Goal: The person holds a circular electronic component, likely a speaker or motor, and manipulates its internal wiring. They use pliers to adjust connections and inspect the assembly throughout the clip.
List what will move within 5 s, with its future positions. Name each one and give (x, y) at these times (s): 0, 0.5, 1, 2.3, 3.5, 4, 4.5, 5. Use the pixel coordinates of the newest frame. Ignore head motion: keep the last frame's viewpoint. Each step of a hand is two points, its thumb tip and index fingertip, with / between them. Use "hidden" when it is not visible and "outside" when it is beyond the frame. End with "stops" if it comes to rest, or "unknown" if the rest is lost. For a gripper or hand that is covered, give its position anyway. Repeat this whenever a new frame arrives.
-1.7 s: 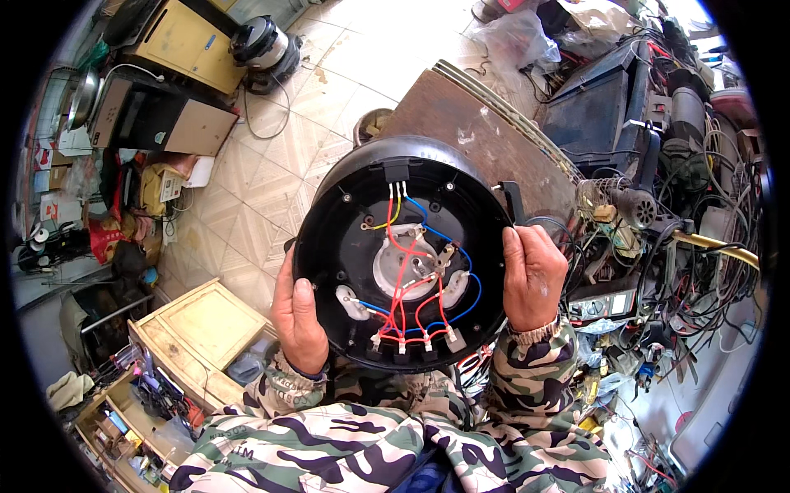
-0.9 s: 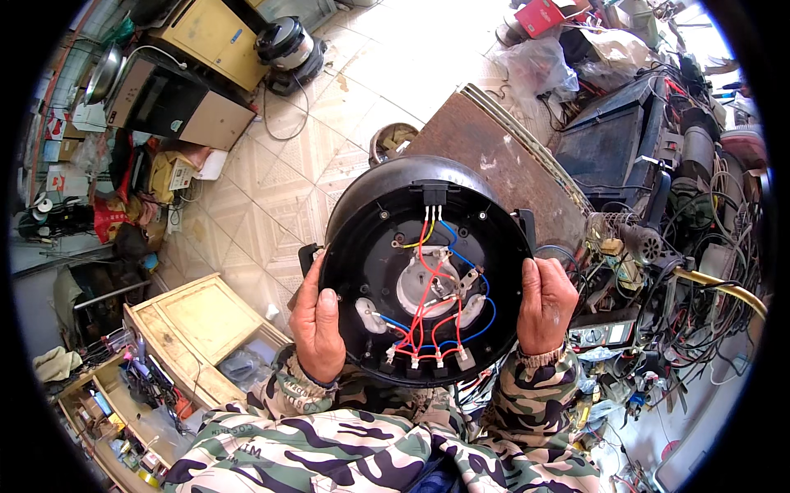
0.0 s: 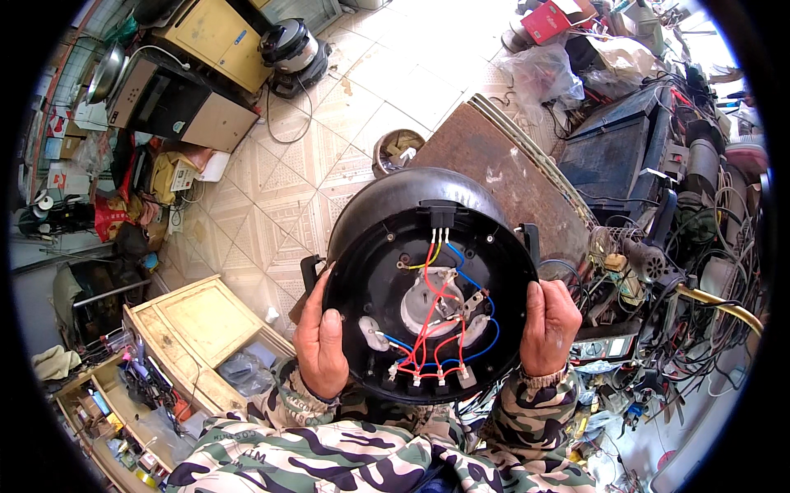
left hand: (329, 311)/(331, 271) (330, 322)/(329, 283) (330, 321)/(324, 279) (331, 317)/(331, 278) (332, 330)/(325, 288) (335, 338)/(325, 291) (334, 338)/(325, 293) (326, 332)/(319, 289)

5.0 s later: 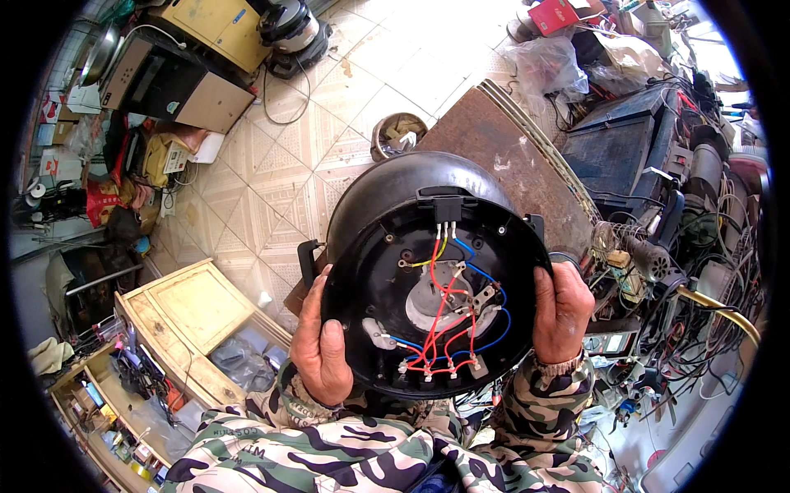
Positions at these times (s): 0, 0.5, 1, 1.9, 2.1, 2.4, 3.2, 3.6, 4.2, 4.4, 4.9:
left hand: (330, 324)/(322, 277) (330, 320)/(327, 277) (331, 318)/(328, 275) (329, 313)/(325, 271) stops
right hand: (539, 271)/(541, 269) (536, 270)/(538, 269) (536, 269)/(539, 269) (531, 268)/(536, 266) (536, 275)/(537, 266) (539, 272)/(538, 268) (539, 267)/(539, 266) (540, 265)/(539, 264) (542, 261)/(540, 261) stops

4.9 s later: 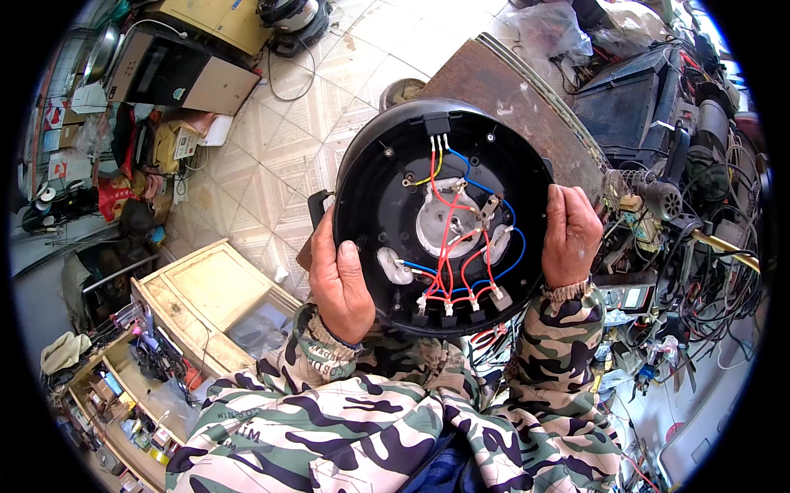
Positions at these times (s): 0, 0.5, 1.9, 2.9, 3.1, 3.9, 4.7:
left hand: (344, 244)/(331, 206) (341, 244)/(331, 207) (326, 223)/(317, 184) (421, 127)/(445, 109) (423, 129)/(445, 110) (425, 125)/(446, 105) (375, 293)/(395, 267)
right hand: (552, 188)/(550, 192) (552, 188)/(550, 194) (574, 235)/(581, 220) (494, 306)/(509, 292) (495, 307)/(510, 292) (498, 304)/(507, 291) (497, 304)/(503, 289)

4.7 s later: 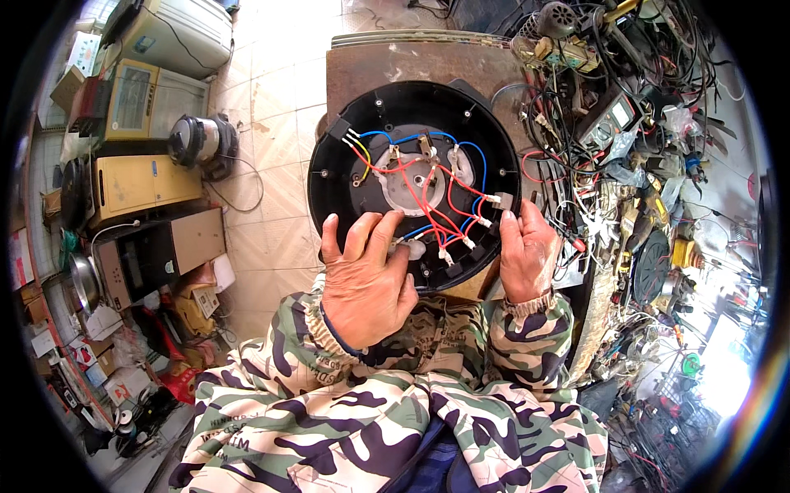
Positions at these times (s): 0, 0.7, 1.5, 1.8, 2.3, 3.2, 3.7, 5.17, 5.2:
left hand: (405, 283)/(403, 251) (403, 271)/(404, 249) (407, 261)/(407, 250) (401, 261)/(397, 250) (394, 264)/(395, 255) (398, 261)/(405, 246) (400, 259)/(406, 243) (386, 267)/(385, 242) (376, 260)/(378, 235)

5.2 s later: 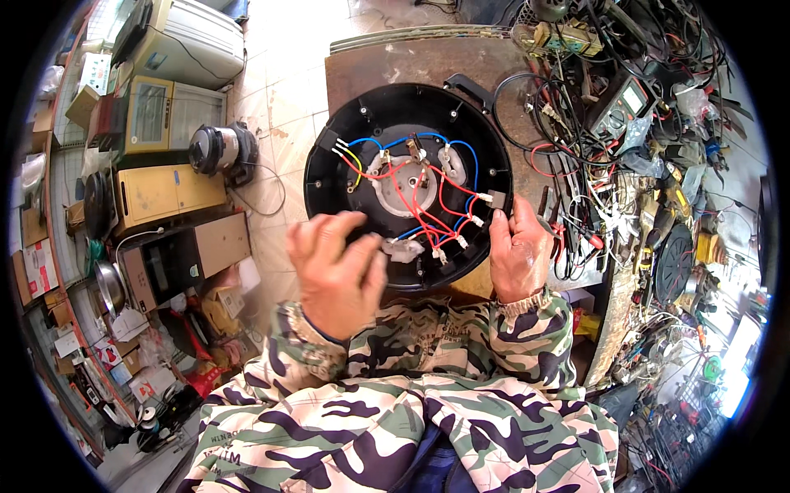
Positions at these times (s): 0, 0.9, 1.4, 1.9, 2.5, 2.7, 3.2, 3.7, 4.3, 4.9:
left hand: (374, 262)/(374, 238) (321, 161)/(327, 143) (322, 168)/(328, 147) (310, 152)/(307, 136) (419, 289)/(398, 256) (426, 283)/(401, 250) (432, 282)/(406, 254) (438, 286)/(399, 250) (320, 173)/(304, 151) (322, 183)/(315, 158)
right hand: (495, 214)/(502, 189) (502, 151)/(499, 133) (498, 156)/(496, 136) (490, 139)/(487, 123) (442, 295)/(443, 247) (422, 292)/(422, 242) (424, 294)/(423, 247) (421, 299)/(421, 250) (462, 116)/(470, 80) (454, 132)/(451, 95)

